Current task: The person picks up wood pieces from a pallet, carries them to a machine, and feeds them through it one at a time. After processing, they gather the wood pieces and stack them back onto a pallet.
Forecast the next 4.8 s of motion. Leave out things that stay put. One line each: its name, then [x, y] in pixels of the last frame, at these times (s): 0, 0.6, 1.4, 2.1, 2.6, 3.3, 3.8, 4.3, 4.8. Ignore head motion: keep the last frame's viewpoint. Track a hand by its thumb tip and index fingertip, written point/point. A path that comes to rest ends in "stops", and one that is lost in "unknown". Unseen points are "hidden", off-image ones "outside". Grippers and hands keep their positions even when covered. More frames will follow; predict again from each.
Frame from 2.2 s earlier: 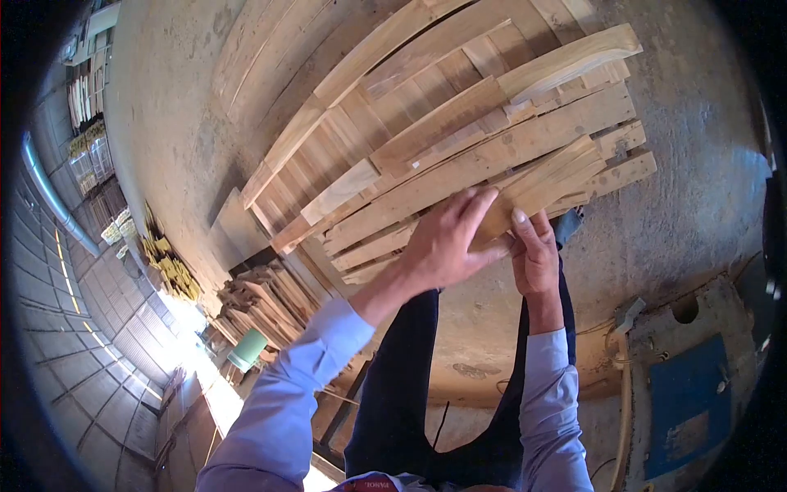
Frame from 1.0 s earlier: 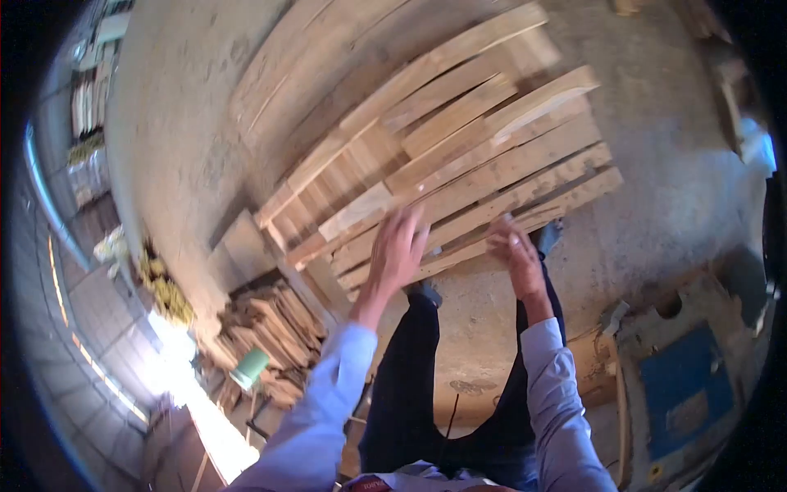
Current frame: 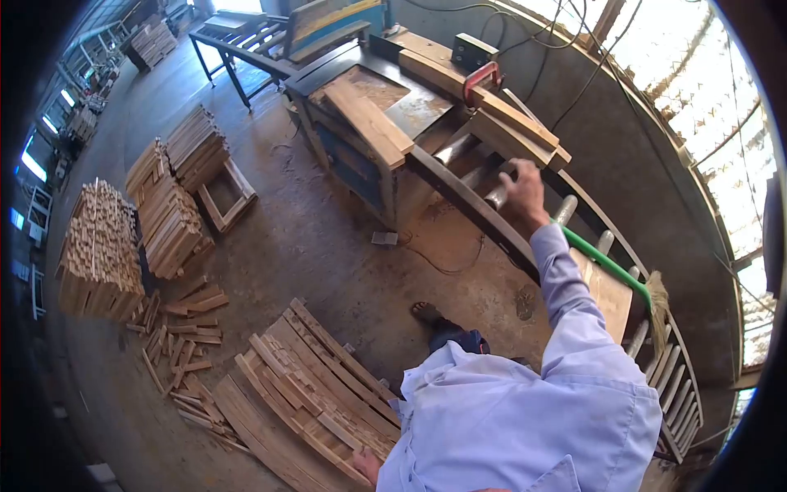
short wood block: [514, 121] [517, 116] [381, 280] [371, 346] [358, 398] [321, 438] [309, 425] [314, 430] [314, 430]
short wood block: [503, 144] [503, 144] [503, 144] [475, 143] [353, 382] [423, 404] [420, 405] [389, 411] [331, 425]
short wood block: [509, 137] [509, 137] [509, 137] [478, 138] [343, 378] [409, 403] [407, 401] [374, 408] [356, 422]
left hand: [368, 448]/[363, 448] [382, 346]/[372, 345] [368, 266]/[382, 257] [355, 362]/[366, 349] [354, 421]/[349, 413] [326, 446]/[319, 446] [316, 432]/[309, 434] [352, 420]/[362, 416] [331, 437]/[334, 436]
right hand: [503, 176]/[513, 161] [536, 127]/[542, 118] [515, 153]/[520, 139] [457, 172]/[452, 164] [335, 375]/[336, 383] [402, 396]/[412, 403] [402, 397]/[416, 401] [370, 411]/[384, 409] [358, 423]/[356, 418]

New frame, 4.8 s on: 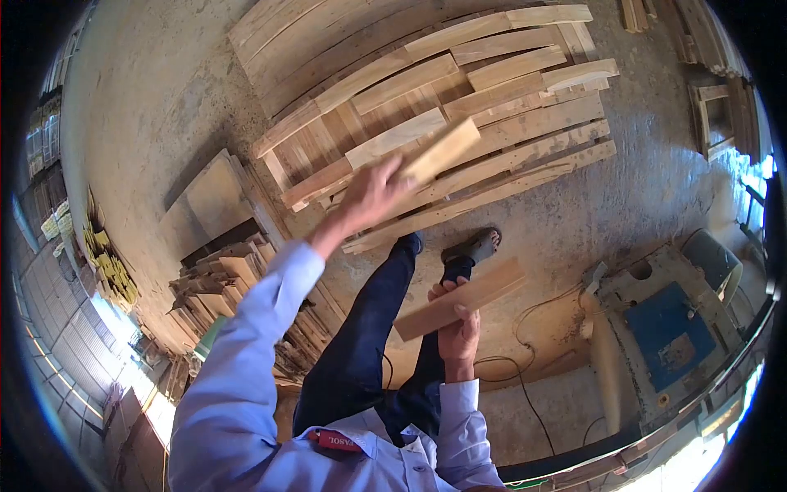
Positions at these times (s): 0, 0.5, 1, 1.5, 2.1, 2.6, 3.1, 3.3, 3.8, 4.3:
short wood block: [430, 157] [424, 99] [416, 104] stops
short wood block: [460, 299] [461, 346] [457, 339] [380, 226] [315, 133] hidden hidden hidden hidden hidden
short wood block: hidden hidden hidden hidden hidden hidden [581, 473] [581, 473] [584, 472] [602, 468]
left hand: [416, 182]/[406, 168] [414, 118]/[410, 86] [423, 127]/[415, 113] [385, 243]/[372, 213] [329, 135]/[324, 115] [347, 182]/[346, 172] [336, 305]/[335, 299] [375, 327]/[374, 325] [510, 407]/[510, 397] [571, 481]/[579, 465]
right hand: [460, 309]/[460, 279] [463, 350]/[464, 332] [458, 344]/[460, 326] [379, 302]/[386, 277] [446, 339]/[458, 326] [450, 348]/[462, 337] [563, 445]/[573, 443] [577, 489]/outside [562, 481]/[564, 485] outside/[572, 485]

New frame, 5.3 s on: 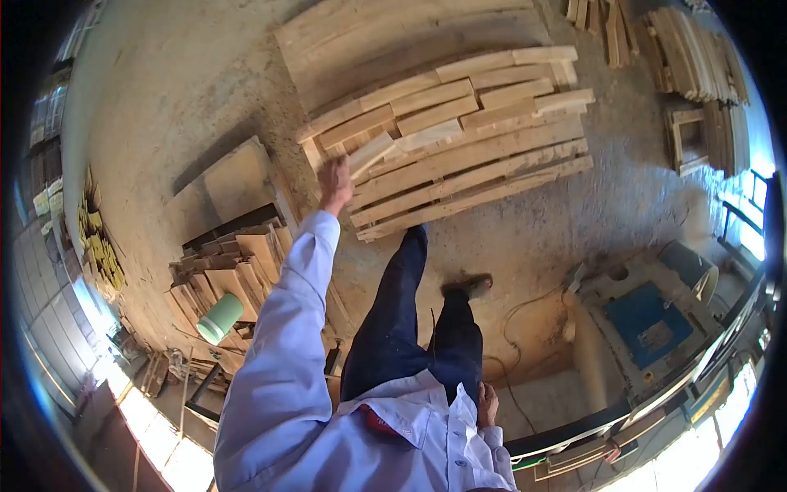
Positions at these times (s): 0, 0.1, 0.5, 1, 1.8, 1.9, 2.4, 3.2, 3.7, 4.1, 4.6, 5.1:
left hand: [346, 176]/[347, 161] [347, 165]/[348, 150] [378, 152]/[361, 137] [429, 249]/[429, 232] [571, 347]/[571, 336] [569, 350]/[568, 336] [582, 357]/[585, 344] [582, 372]/[587, 359] [572, 384]/[576, 371] [570, 323]/[569, 311] [583, 316]/[580, 304] [619, 330]/[616, 321]
right hand: [481, 384]/[479, 385] [476, 383]/[475, 383] [465, 376]/[465, 379] [505, 394]/[505, 385] [570, 468]/[567, 467] [569, 470]/[567, 468] [573, 485]/[572, 473] [571, 465]/[570, 467] [565, 465]/[567, 471] [578, 459]/[579, 464] [563, 462]/[566, 468] [545, 476]/[538, 467]

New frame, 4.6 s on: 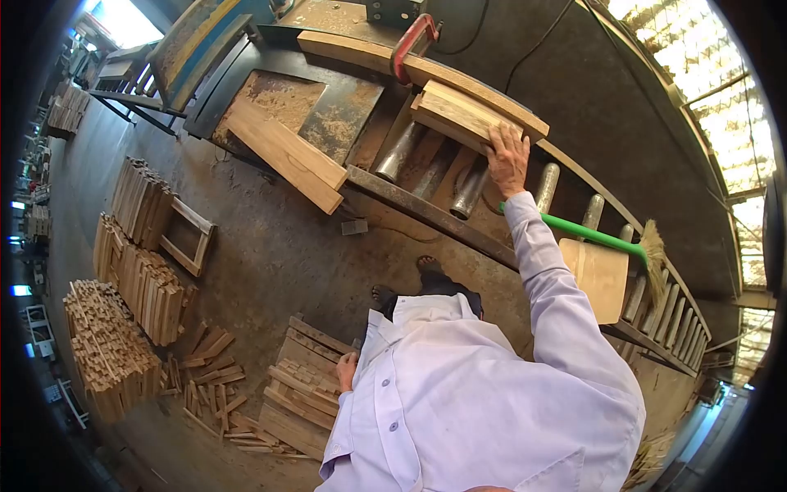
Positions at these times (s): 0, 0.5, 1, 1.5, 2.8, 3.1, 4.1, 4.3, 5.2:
long wood plank: [282, 164] [282, 164] [282, 164] [282, 164] [278, 163] [277, 162] [268, 166] [267, 164] [284, 140]
long wood plank: [291, 145] [291, 145] [291, 145] [291, 145] [288, 141] [290, 142] [307, 126] [306, 127] [318, 118]
left hand: [355, 352]/[353, 353] [327, 333]/[328, 331] [387, 116]/[389, 116] [425, 79]/[429, 93] [309, 186]/[315, 192] [309, 190]/[315, 189] [289, 204]/[297, 200] [285, 200]/[295, 199] [322, 158]/[321, 169]
right hand: [486, 147]/[491, 127] [527, 145]/[526, 145] [530, 134]/[510, 135] [523, 135]/[506, 139] [338, 170]/[347, 160] [332, 168]/[342, 170] [364, 153]/[360, 161] [364, 154]/[359, 162] [381, 144]/[358, 157]

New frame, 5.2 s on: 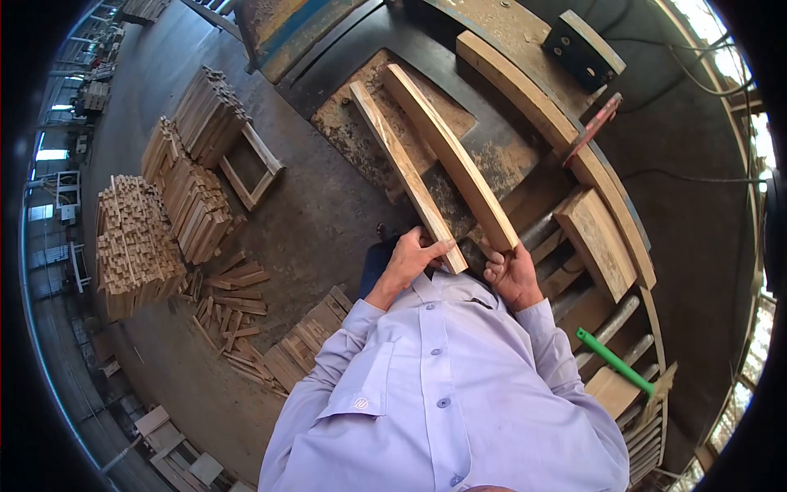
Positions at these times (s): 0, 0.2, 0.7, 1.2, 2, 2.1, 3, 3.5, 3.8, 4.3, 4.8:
long wood plank: [407, 176] [409, 164] [411, 146] [412, 147] [400, 165] [398, 168] [399, 170] [413, 162] [417, 159] [409, 159] [412, 151]
long wood plank: [454, 157] [454, 151] [453, 144] [450, 146] [443, 156] [446, 157] [437, 155] [442, 153] [438, 151] [441, 150] [425, 143]
left hand: [450, 240]/[441, 237] [454, 229]/[439, 229] [462, 213]/[437, 212] [458, 213]/[430, 213] unknown
right hand: [513, 235]/[485, 241] [515, 233]/[486, 241] [515, 232]/[486, 240] [513, 231]/[485, 237] [501, 231]/[490, 229] [499, 233]/[494, 227] [488, 257]/[495, 232] [490, 233]/[489, 226] [484, 233]/[481, 229] [491, 227]/[490, 221] [476, 238]/[483, 217]

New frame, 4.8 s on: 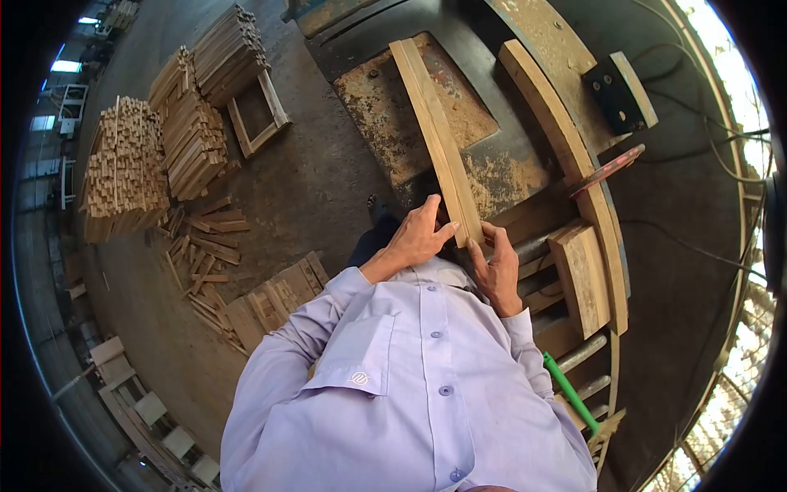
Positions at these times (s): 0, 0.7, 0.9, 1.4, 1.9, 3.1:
long wood plank: [430, 141] [432, 144] [432, 147] [425, 117] [411, 122] [443, 16]
long wood plank: [446, 138] [447, 139] [445, 141] [439, 110] [425, 115] [452, 10]
left hand: [455, 225]/[441, 209] [413, 221]/[415, 200] [385, 229]/[386, 213] [316, 216]/[316, 206] [272, 270]/[272, 274] [270, 195]/[270, 197]
right hand: [471, 243]/[483, 225] [454, 253]/[496, 230] [445, 232]/[489, 207] [439, 178]/[460, 151] [424, 169]/[434, 163] [437, 10]/outside

